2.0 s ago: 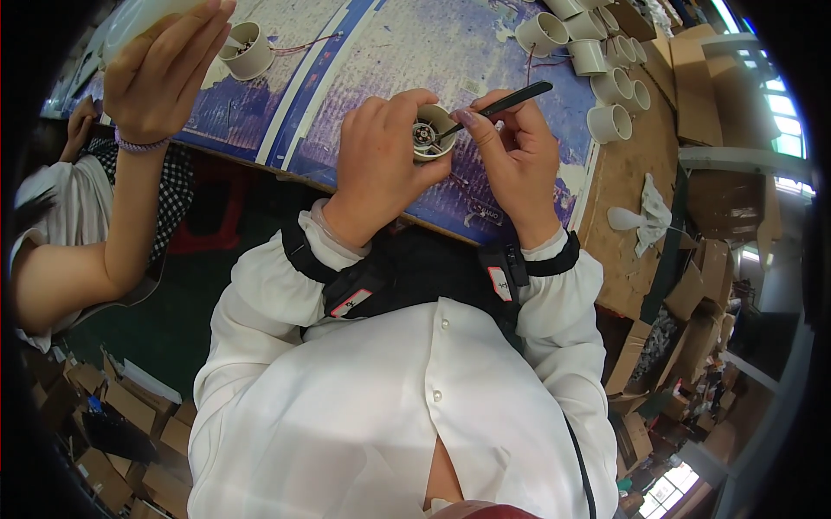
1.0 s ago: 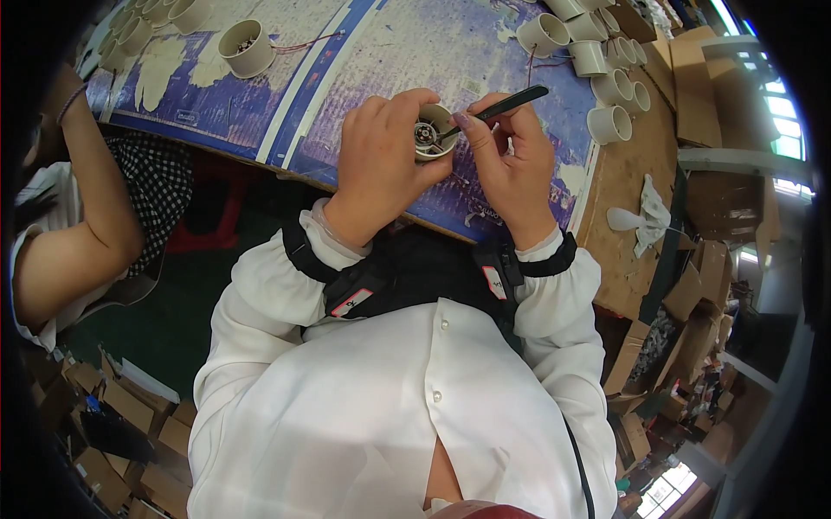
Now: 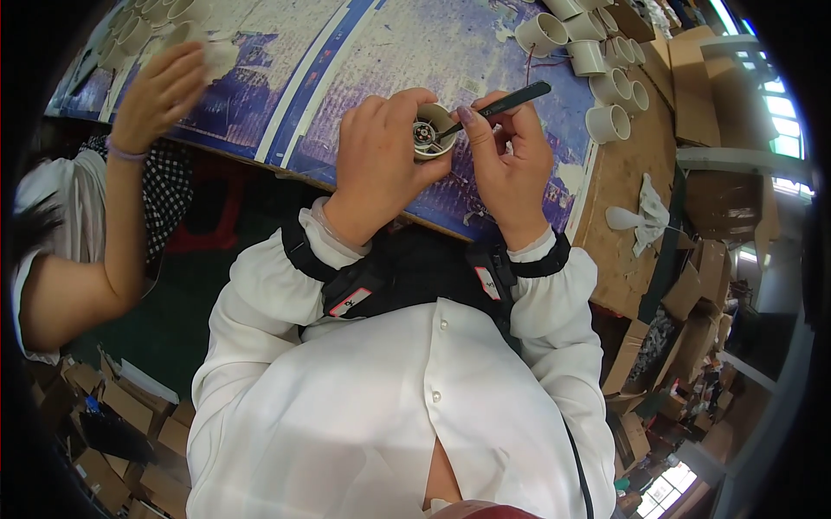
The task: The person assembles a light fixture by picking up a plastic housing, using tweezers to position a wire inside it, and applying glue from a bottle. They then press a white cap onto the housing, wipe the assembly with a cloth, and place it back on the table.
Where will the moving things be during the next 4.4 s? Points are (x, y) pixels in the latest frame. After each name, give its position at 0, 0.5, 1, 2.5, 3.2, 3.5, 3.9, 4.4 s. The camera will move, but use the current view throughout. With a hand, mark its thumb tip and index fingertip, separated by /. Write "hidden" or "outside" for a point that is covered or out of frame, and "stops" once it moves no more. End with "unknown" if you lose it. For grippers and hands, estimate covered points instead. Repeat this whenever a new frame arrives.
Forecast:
white plastic housing with wire: (431, 131) (432, 132) (432, 132) (430, 132) (431, 131) (426, 130) (416, 117) (374, 93)
dark teal tweezers: (495, 108) (492, 120) (494, 119) (486, 125) (493, 122) (480, 128) (554, 153) (526, 179)
left hand: (440, 150)/(434, 101) (441, 150)/(433, 101) (441, 151)/(434, 100) (439, 151)/(433, 100) (441, 151)/(433, 101) (438, 151)/(431, 100) (433, 138)/(422, 88) (398, 106)/(376, 61)
right hand: (463, 115)/(474, 107) (459, 127)/(468, 117) (459, 125)/(468, 117) (455, 128)/(463, 121) (460, 127)/(467, 118) (452, 131)/(460, 122) (556, 159)/(562, 153) (614, 224)/(632, 224)

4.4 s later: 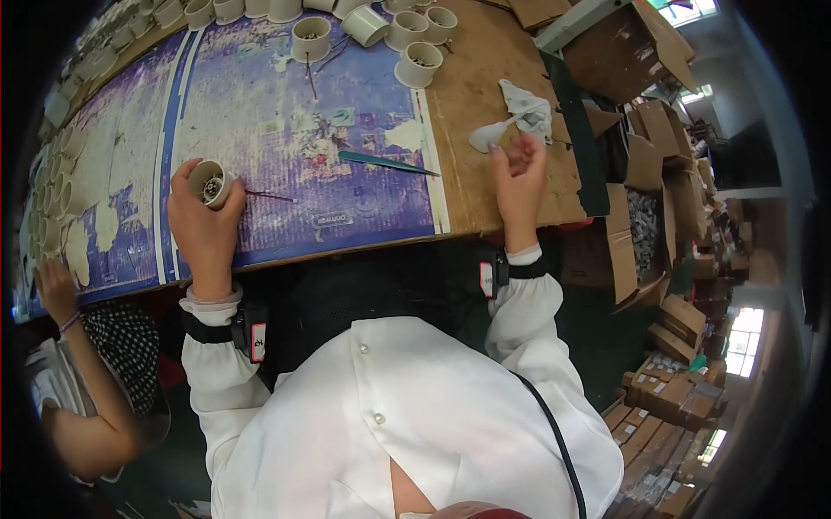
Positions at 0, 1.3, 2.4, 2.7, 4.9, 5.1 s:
white plastic housing with wire: (210, 184) (224, 183) (233, 185) (237, 184) hidden (239, 182)
small white glue bottle: (490, 136) (348, 171) (331, 176) (335, 180) (324, 167) (324, 167)
left hand: (233, 181)/(198, 160) (246, 182)/(204, 164) (254, 190)/(209, 166) (255, 192)/(212, 167) unknown
right hand: (493, 146)/(514, 134) (364, 184)/(351, 149) (352, 186)/(332, 155) (354, 191)/(336, 159) (358, 172)/(320, 139) (358, 172)/(321, 140)

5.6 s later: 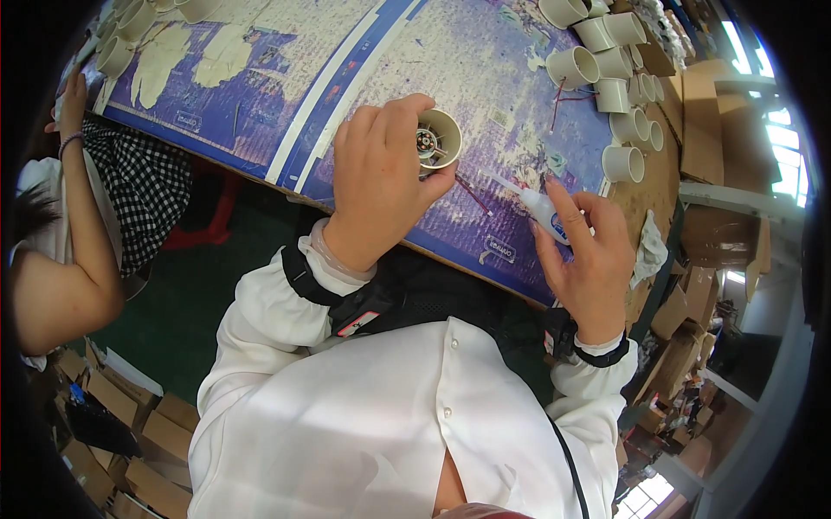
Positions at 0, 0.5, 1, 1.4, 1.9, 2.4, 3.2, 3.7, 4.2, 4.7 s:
white plastic housing with wire: (435, 140) (430, 139) (341, 81) (232, 41) (255, 40) stops
small white glue bottle: (553, 219) (559, 222) (624, 215) (621, 210) (634, 226) stops
white plastic housing with wire: (613, 95) (613, 95) (613, 95) (613, 95) (613, 95) (600, 88) (489, 159) (452, 142) (459, 139) (460, 149)
left hand: (441, 160)/(432, 107) (447, 165)/(431, 101) (366, 95)/(334, 51) (251, 38)/(204, 25) (382, 128)/(348, 63) (390, 133)/(374, 80) (490, 143)/(506, 81) (454, 164)/(486, 98) (457, 177)/(487, 106) (464, 177)/(490, 129)

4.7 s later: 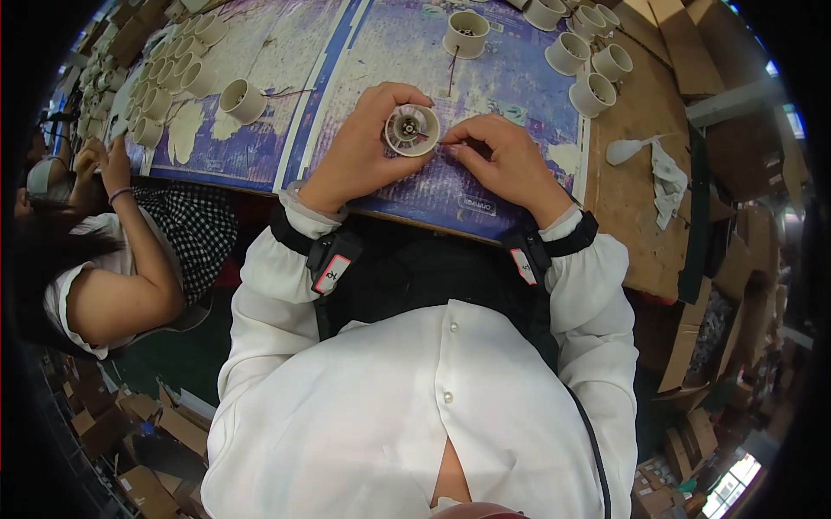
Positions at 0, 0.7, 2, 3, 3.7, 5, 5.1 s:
dark teal tweezers: (534, 168) (534, 168) (534, 168) (534, 168) (546, 145) (481, 120) (480, 119)
white plastic housing with wire: (412, 130) (422, 134) (417, 120) (421, 127) (417, 137) (423, 143) (424, 143)
left hand: (425, 152)/(426, 105) (429, 156)/(436, 107) (431, 153)/(429, 90) (440, 160)/(432, 99) (434, 171)/(430, 113) (437, 176)/(436, 118) (437, 176)/(437, 117)
right hand: (455, 148)/(450, 137) (452, 150)/(451, 136) (449, 154)/(450, 135) (460, 145)/(459, 135) (555, 171)/(551, 149) (458, 133)/(460, 119) (458, 132)/(461, 118)

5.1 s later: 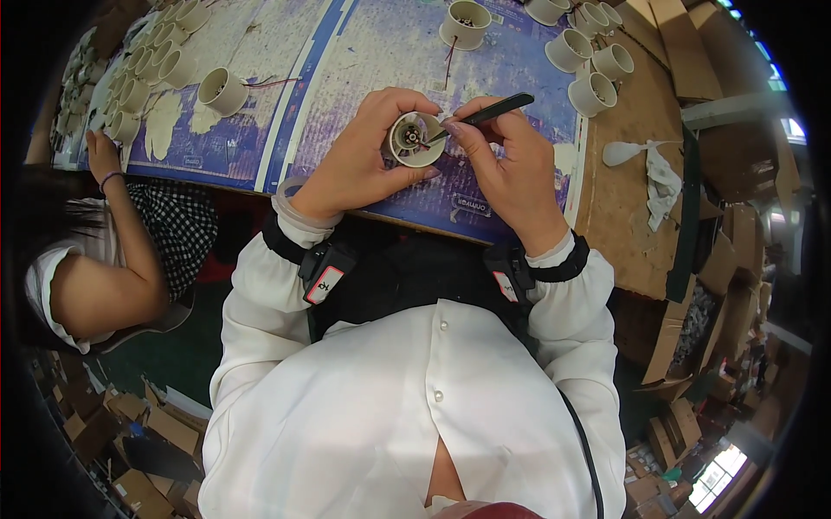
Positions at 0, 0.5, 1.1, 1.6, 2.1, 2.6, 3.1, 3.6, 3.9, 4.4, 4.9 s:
dark teal tweezers: (480, 117) (463, 161) (483, 144) (473, 161) (476, 158) (474, 162) (577, 123) (461, 189) (457, 192) (470, 157) (490, 141)
white plastic housing with wire: (417, 139) (415, 136) (414, 138) (414, 137) (413, 136) (414, 138) (405, 130) (403, 128) (408, 132) (411, 129) (389, 125)
left hand: (429, 173)/(432, 112) (429, 172)/(431, 112) (425, 169)/(430, 112) (424, 168)/(429, 113) (419, 165)/(429, 111) (421, 168)/(429, 112) (421, 160)/(424, 104) (424, 163)/(420, 94) (425, 169)/(423, 99) (433, 174)/(425, 95) (412, 134)/(404, 87)
right hand: (455, 129)/(458, 114) (446, 157)/(443, 147) (458, 144)/(455, 133) (454, 153)/(452, 146) (458, 155)/(457, 147) (454, 158)/(453, 150) (513, 134)/(524, 112) (458, 164)/(452, 150) (463, 166)/(452, 154) (459, 162)/(456, 147) (457, 152)/(458, 131)

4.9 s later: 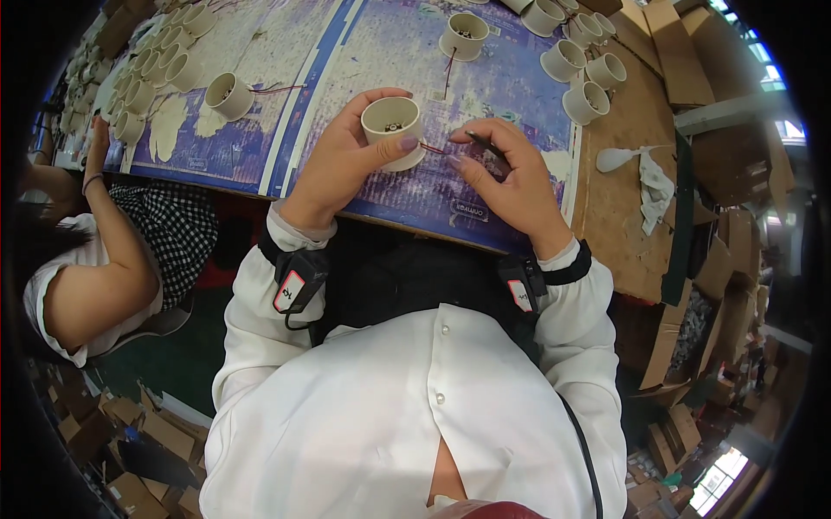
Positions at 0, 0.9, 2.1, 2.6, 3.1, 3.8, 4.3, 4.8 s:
dark teal tweezers: (488, 148) (476, 155) (442, 191) (533, 144) (498, 120) (465, 112) (462, 116) (470, 114)
white plastic housing with wire: (392, 132) (394, 130) (410, 146) (410, 132) (416, 137) stops
left hand: (414, 141)/(406, 96) (409, 124)/(408, 94) (420, 166)/(416, 116) (426, 151)/(417, 102) (424, 154)/(419, 105) stops
right hand: (457, 159)/(457, 139) (452, 158)/(451, 151) (463, 187)/(444, 170) (501, 146)/(487, 130) (474, 128)/(475, 113) (435, 129)/(447, 111) stops

